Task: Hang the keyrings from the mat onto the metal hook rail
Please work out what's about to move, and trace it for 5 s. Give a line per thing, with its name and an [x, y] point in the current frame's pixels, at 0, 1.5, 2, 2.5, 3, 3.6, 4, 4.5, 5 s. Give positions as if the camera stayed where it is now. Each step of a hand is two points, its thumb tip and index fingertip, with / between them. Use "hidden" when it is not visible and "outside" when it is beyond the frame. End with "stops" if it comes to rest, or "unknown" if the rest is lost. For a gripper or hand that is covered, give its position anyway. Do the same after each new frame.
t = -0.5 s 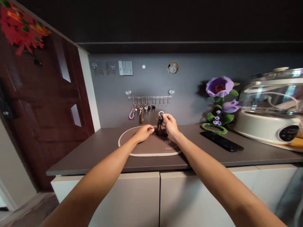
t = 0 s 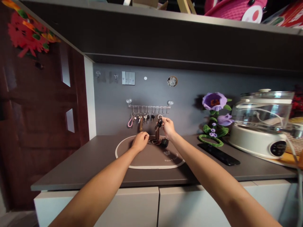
keyring with black keys and brown strap: [159, 125] [155, 121] stops
keyring with round black fob: [161, 143] [161, 143] [161, 143] [161, 143] [156, 143] [155, 144] [153, 144] stops
left hand: [148, 135]/[149, 138] [148, 136]/[149, 139] [148, 137]/[149, 139] [148, 139]/[149, 139] [149, 143]/[151, 142] [148, 143]/[146, 145] [146, 136]/[145, 141] [141, 128]/[144, 131] [140, 126]/[141, 129]
right hand: [162, 117]/[161, 119] [158, 114]/[156, 117] [161, 117]/[161, 115] [159, 131]/[158, 130] [157, 137]/[155, 138] [157, 137]/[155, 137] [156, 138]/[154, 138] [152, 139]/[151, 138] [151, 139]/[149, 138]

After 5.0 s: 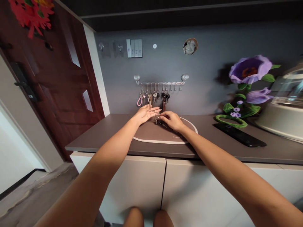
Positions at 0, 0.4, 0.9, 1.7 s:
keyring with round black fob: [160, 120] [159, 120] [165, 118] [168, 116]
left hand: [150, 105]/[151, 107] [151, 104]/[153, 106] [152, 105]/[154, 108] [164, 115]/[163, 115]
right hand: [161, 117]/[160, 116] [160, 116]/[158, 117] [166, 109]/[165, 111] [170, 107]/[168, 109]

